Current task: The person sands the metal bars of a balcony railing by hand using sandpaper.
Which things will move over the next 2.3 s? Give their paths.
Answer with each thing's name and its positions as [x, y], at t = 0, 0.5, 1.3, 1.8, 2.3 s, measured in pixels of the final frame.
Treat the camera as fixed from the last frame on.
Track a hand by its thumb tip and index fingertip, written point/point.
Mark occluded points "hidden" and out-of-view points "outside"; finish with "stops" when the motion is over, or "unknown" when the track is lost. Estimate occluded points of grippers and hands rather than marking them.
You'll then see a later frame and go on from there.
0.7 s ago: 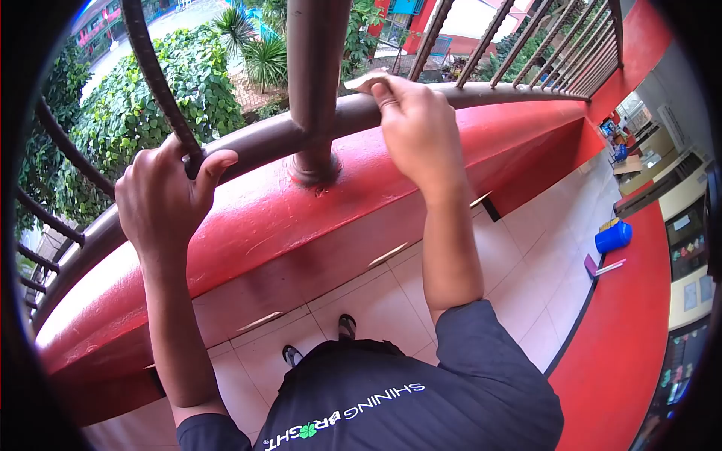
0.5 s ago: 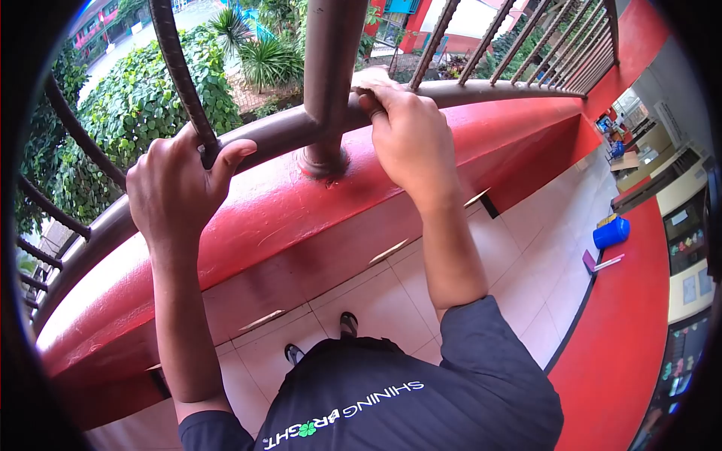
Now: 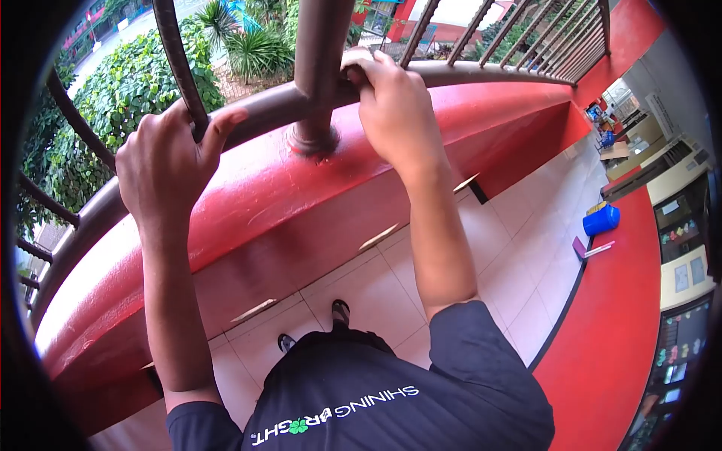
folded brown sandpaper piece: [354, 64] [384, 109] [441, 120] [357, 74] [355, 62]
right hand: [355, 72]/[345, 62] [407, 113]/[392, 90] [449, 124]/[445, 108] [370, 79]/[343, 60] [367, 69]/[348, 65]

